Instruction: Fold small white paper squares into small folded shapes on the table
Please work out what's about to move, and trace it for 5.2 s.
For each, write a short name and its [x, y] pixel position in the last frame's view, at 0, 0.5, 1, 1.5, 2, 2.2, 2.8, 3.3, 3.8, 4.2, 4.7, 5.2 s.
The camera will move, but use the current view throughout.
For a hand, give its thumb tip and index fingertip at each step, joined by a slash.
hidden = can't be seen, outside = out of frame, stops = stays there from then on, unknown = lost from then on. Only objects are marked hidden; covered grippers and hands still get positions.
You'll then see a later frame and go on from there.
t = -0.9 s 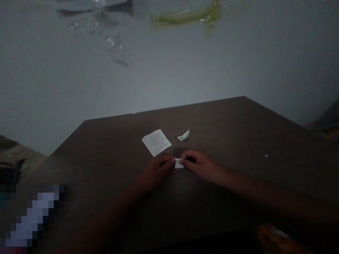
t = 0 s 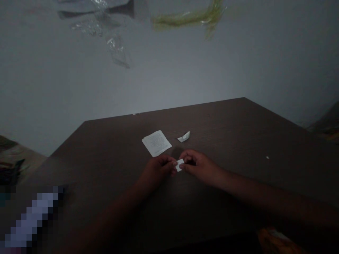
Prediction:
small white folded paper boat: [180, 165] [180, 165] [179, 166] [183, 170] [183, 172] [183, 172] [183, 171] [184, 171] [182, 170] [183, 170] [182, 170] [181, 168]
left hand: [178, 162]/[176, 168] [175, 162]/[174, 171] [177, 163]/[172, 174] [176, 170]/[174, 173] [177, 174]/[184, 174] [178, 173]/[183, 177] [178, 174]/[182, 176] [178, 174]/[183, 175] [179, 174]/[182, 177] [178, 175]/[182, 178] [176, 174]/[182, 169] [176, 171]/[181, 158]
right hand: [178, 167]/[180, 163] [177, 165]/[182, 162] [175, 168]/[189, 162] [180, 165]/[187, 163] [184, 170]/[182, 172] [184, 170]/[184, 172] [186, 173]/[183, 172] [185, 167]/[184, 168] [187, 166]/[185, 165] [187, 171]/[185, 168] [185, 163]/[184, 164] [182, 171]/[183, 169]

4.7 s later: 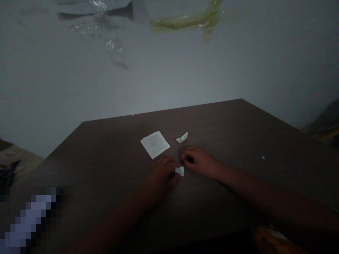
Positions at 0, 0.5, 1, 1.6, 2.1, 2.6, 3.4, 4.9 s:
small white folded paper boat: [180, 171] [179, 169] [181, 168] [183, 181] [182, 181] [179, 171] [176, 162] [177, 165]
left hand: [174, 175]/[180, 169] [174, 172]/[179, 159] [176, 166]/[177, 173] [180, 179]/[175, 186] [178, 175]/[171, 185] [174, 167]/[170, 177] [168, 162]/[167, 169] [175, 167]/[173, 169]
right hand: [184, 164]/[183, 165] [181, 172]/[182, 170] [177, 166]/[180, 168] [181, 178]/[184, 182] [179, 177]/[186, 181] [179, 171]/[186, 175] [178, 156]/[181, 161] [176, 166]/[182, 165]

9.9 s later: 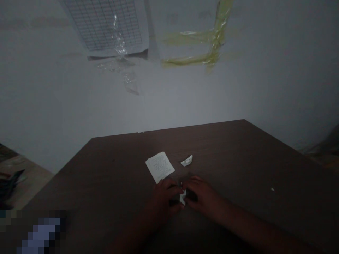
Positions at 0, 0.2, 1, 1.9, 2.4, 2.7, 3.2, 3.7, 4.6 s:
small white folded paper boat: [183, 197] [182, 197] [185, 193] [184, 193] [183, 185] [179, 184] [179, 182] [180, 183] [185, 183]
left hand: [180, 208]/[184, 194] [179, 209]/[184, 194] [185, 208]/[185, 194] [180, 204]/[184, 190] [179, 193]/[186, 181] [174, 190]/[184, 182] [177, 187]/[183, 182] [175, 183]/[179, 185] [179, 184]/[181, 185]
right hand: [187, 201]/[180, 195] [188, 196]/[181, 194] [186, 199]/[182, 194] [187, 197]/[178, 190] [185, 190]/[176, 181] [186, 190]/[178, 182] [184, 189]/[178, 182] [179, 183]/[178, 184] [184, 183]/[187, 189]

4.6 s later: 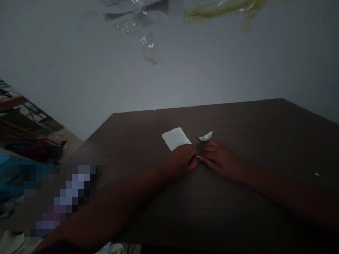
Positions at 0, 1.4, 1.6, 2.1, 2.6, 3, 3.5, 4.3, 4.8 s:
small white folded paper boat: [200, 157] [196, 157] [197, 157] [197, 160] [196, 155] [195, 152] [197, 157] [199, 157] [193, 149]
left hand: [193, 158]/[196, 159] [187, 156]/[189, 159] [188, 156]/[192, 156] [192, 161]/[193, 165] [185, 155]/[188, 155] [187, 152]/[190, 156] [191, 157]/[191, 160] [195, 157]/[193, 165] [188, 152]/[190, 151]
right hand: [199, 157]/[201, 164] [199, 158]/[199, 163] [198, 157]/[199, 162] [196, 160]/[195, 162] [199, 156]/[195, 157] [198, 153]/[195, 154] [198, 156]/[197, 159] [203, 157]/[204, 160] [204, 151]/[202, 151]

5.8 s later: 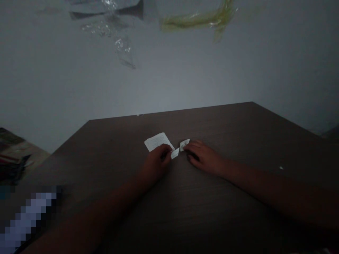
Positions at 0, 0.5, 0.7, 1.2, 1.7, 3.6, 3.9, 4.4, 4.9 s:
small white folded paper boat: [175, 153] [169, 149] [174, 150] [181, 154] [181, 154] hidden [174, 145] [178, 152] [180, 153]
small white paper boat with markings: [184, 145] [184, 146] [185, 145] [185, 145] [185, 145] [183, 147] [182, 154] [182, 159] [182, 160]
left hand: [168, 153]/[172, 153] [165, 149]/[170, 150] [171, 153]/[173, 152] [182, 162]/[178, 159] [180, 163]/[178, 160] unknown
right hand: [188, 156]/[180, 152] [187, 157]/[181, 157] [186, 157]/[183, 159] [180, 160]/[184, 161] [180, 161]/[184, 161] [190, 150]/[181, 149] [186, 157]/[183, 159] [186, 159]/[185, 160] [186, 157]/[188, 158]

